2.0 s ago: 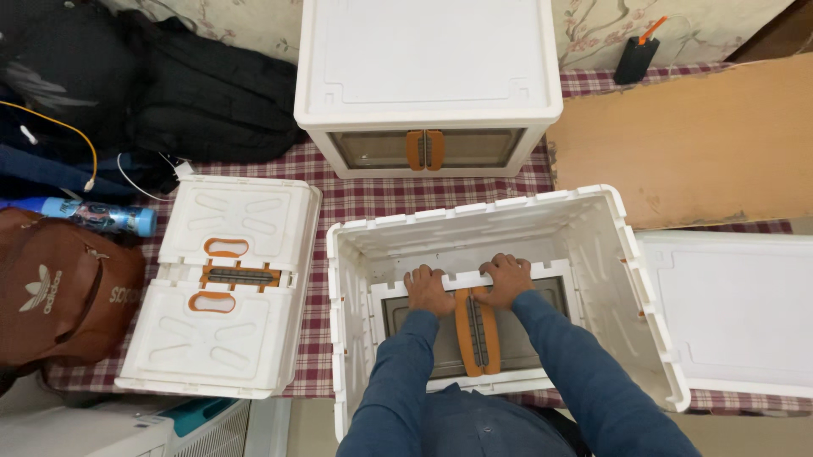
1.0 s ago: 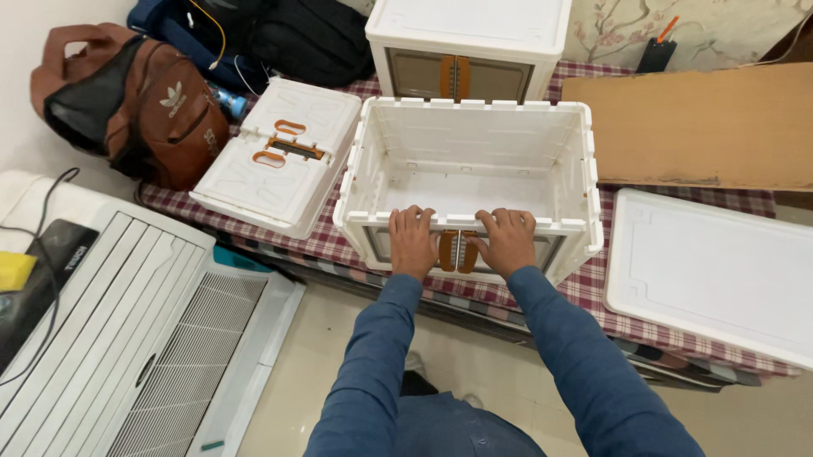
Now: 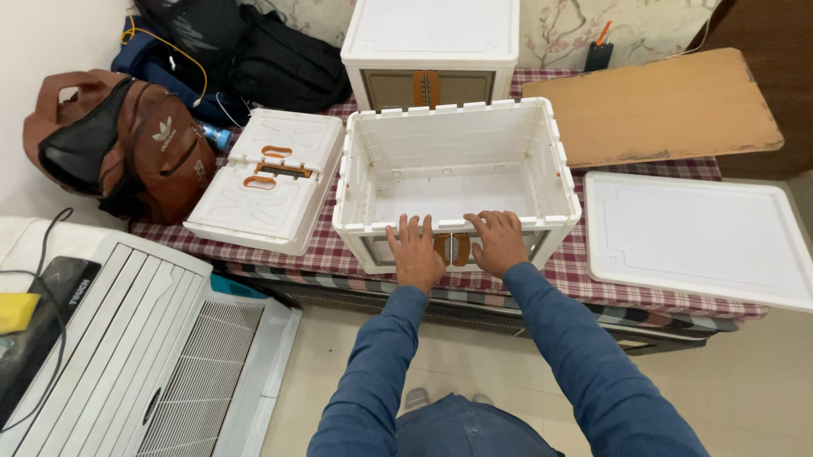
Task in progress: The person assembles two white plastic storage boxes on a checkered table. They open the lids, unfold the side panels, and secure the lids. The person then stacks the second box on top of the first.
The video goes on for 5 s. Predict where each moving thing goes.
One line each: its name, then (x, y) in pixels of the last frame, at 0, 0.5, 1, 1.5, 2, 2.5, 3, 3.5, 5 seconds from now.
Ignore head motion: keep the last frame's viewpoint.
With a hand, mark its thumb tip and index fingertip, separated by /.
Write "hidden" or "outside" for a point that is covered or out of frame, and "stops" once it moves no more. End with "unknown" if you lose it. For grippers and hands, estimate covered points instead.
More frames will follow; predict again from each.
white rectangular plastic lid: (696, 237) (696, 237) (696, 237) (696, 237) (696, 237) (696, 237) (696, 237) (696, 237) (691, 257)
left hand: (432, 254)/(426, 217) (491, 258)/(489, 217) (514, 257)/(513, 219) (433, 247)/(427, 219) (362, 239)/(326, 213) (376, 249)/(357, 219) (490, 283)/(496, 250) (606, 304)/(601, 272) (615, 262)/(599, 252)
right hand: (475, 245)/(467, 216) (542, 246)/(537, 217) (570, 259)/(590, 221) (451, 236)/(449, 209) (368, 240)/(360, 213) (383, 248)/(377, 216) (520, 269)/(538, 246) (661, 310)/(654, 308) (701, 298)/(722, 322)

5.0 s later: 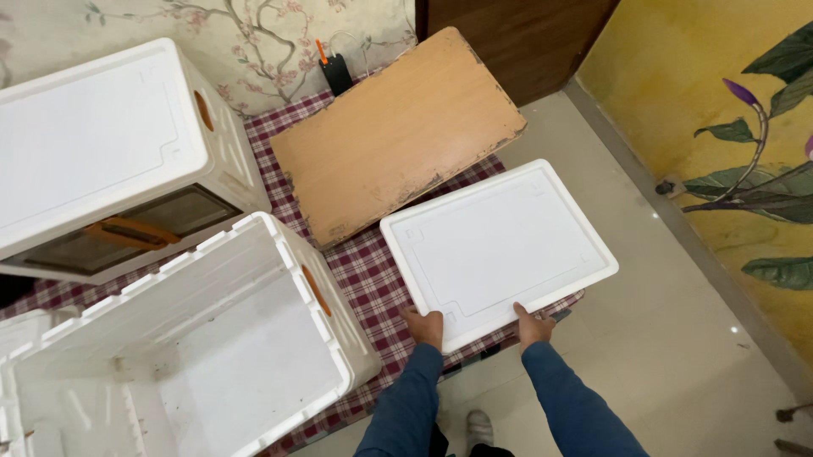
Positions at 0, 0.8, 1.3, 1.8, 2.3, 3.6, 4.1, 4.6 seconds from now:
white rectangular plastic lid: (497, 253) (495, 262) (357, 290) (178, 366) (137, 368) (139, 372) (136, 375) (135, 378)
left hand: (432, 313)/(415, 304) (440, 366)/(408, 340) outside outside outside outside outside outside
right hand: (518, 304)/(543, 312) (574, 295)/(554, 283) (448, 309)/(432, 293) (260, 387)/(268, 357) (195, 390)/(203, 370) (192, 454)/(214, 433) outside/(199, 449) outside

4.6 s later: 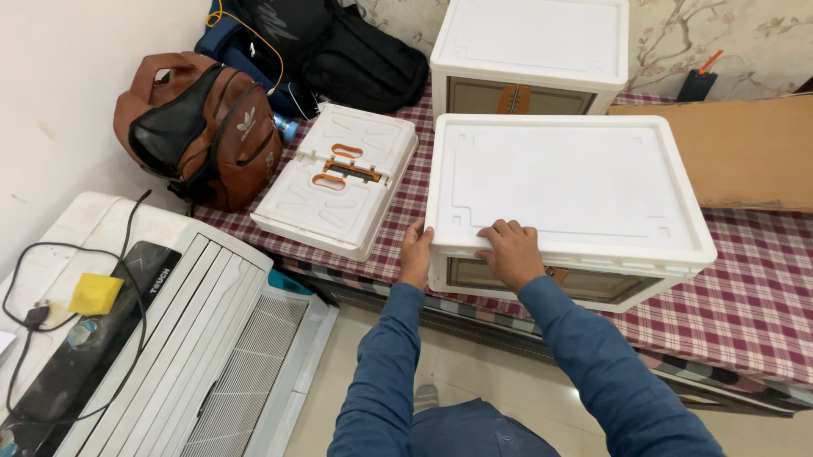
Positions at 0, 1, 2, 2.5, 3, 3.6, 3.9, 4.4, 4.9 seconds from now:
white rectangular plastic lid: (563, 185) (564, 198) (557, 192) (538, 209) (537, 217) (540, 213) (546, 217) (537, 213) (551, 202)
left hand: (430, 227)/(428, 218) (514, 257)/(512, 238) (549, 246)/(540, 220) (575, 180)/(567, 156) (590, 149)/(591, 126) (591, 133)/(575, 140) (593, 128)/(582, 132) (511, 123)/(505, 126) (454, 124)/(448, 125)
right hand: (479, 256)/(482, 237) (561, 260)/(567, 249) (660, 245)/(688, 224) (666, 204)/(675, 197) (659, 166)/(660, 171) (649, 137)/(647, 144) (626, 126)/(627, 137) (562, 124)/(571, 142) (473, 120)/(480, 133)

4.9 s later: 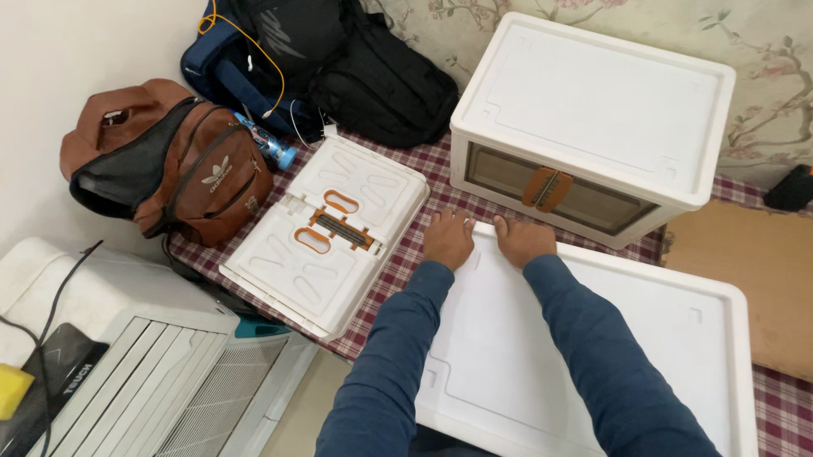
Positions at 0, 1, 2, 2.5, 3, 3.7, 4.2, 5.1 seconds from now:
white storage box with brown doors: (578, 362) (578, 362) (578, 362) (569, 374) (572, 372) (575, 382) (571, 409) (560, 415)
white rectangular plastic lid: (582, 355) (587, 358) (588, 374) (592, 371) (592, 350) (593, 357) (587, 391) (571, 386)
left hand: (473, 222)/(466, 217) (461, 257)/(436, 229) (572, 452)/(581, 431) outside/(543, 452) (527, 427)/(551, 417) (550, 452)/(551, 430) outside outside
right hand: (498, 220)/(506, 229) (540, 254)/(552, 238) outside outside outside/(594, 439) outside/(582, 442) outside outside

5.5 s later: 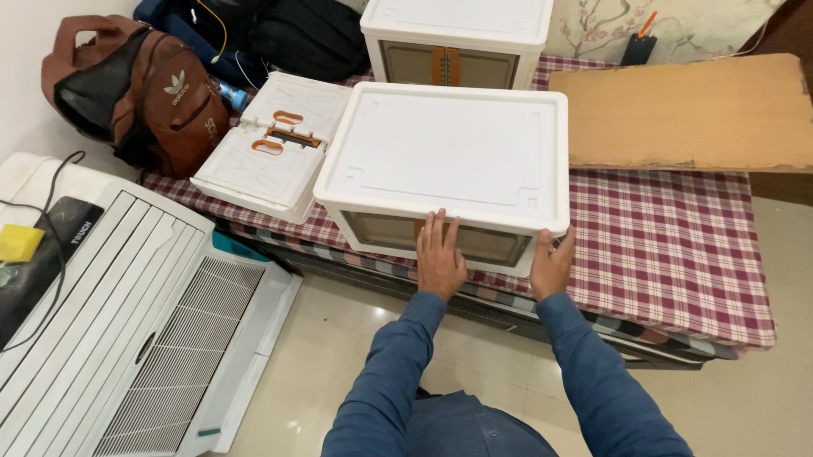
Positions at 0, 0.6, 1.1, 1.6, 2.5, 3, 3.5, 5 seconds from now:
white storage box with brown doors: (445, 184) (445, 184) (445, 184) (445, 184) (445, 184) (449, 167) (443, 145) (440, 144)
white rectangular plastic lid: (448, 154) (448, 154) (448, 154) (448, 154) (448, 154) (449, 150) (445, 106) (454, 81)
left hand: (457, 253)/(455, 216) (428, 238)/(415, 222) (431, 230)/(423, 227) (434, 236)/(429, 233) (420, 256)/(422, 252) (415, 250)/(420, 257) (415, 221)/(423, 227) (410, 191)/(398, 222)
right hand: (545, 231)/(570, 224) (463, 247)/(477, 239) (447, 240)/(452, 237) (441, 236)/(453, 233) (461, 256)/(459, 261) (466, 252)/(459, 256) (476, 232)/(472, 244) (489, 222)/(483, 226)

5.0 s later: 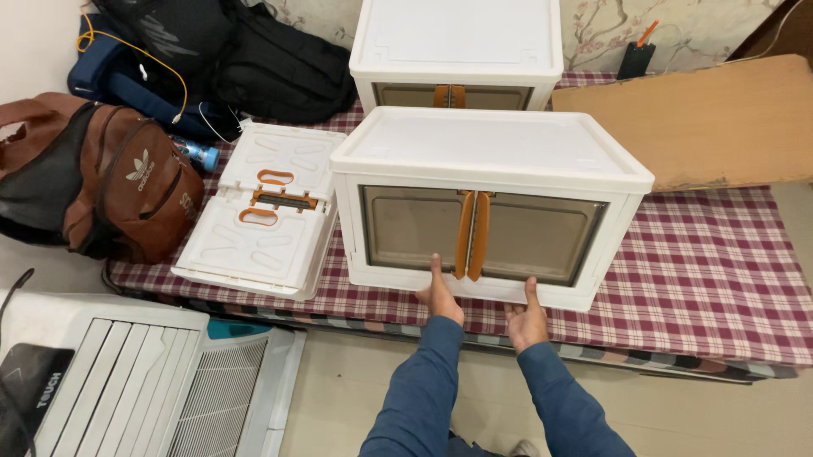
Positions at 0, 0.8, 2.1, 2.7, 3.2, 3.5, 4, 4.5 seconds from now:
white storage box with brown doors: (480, 213) (477, 219) (478, 223) (484, 169) (475, 83) (463, 58) (465, 46) (468, 28)
white rectangular plastic lid: (489, 143) (485, 149) (484, 136) (502, 66) outside outside outside outside
left hand: (438, 257)/(423, 286) (467, 286)/(459, 293) (502, 276)/(488, 283) (501, 234)/(496, 242) (491, 155)/(487, 158) (480, 132)/(475, 139) (480, 117)/(483, 119) (483, 98)/(457, 121)
right hand: (533, 283)/(520, 282) (546, 246)/(569, 218) (514, 235)/(538, 176) (527, 195)/(563, 131) (504, 98)/(536, 34) (489, 79)/(512, 26) (481, 62)/(498, 16) (482, 45)/outside

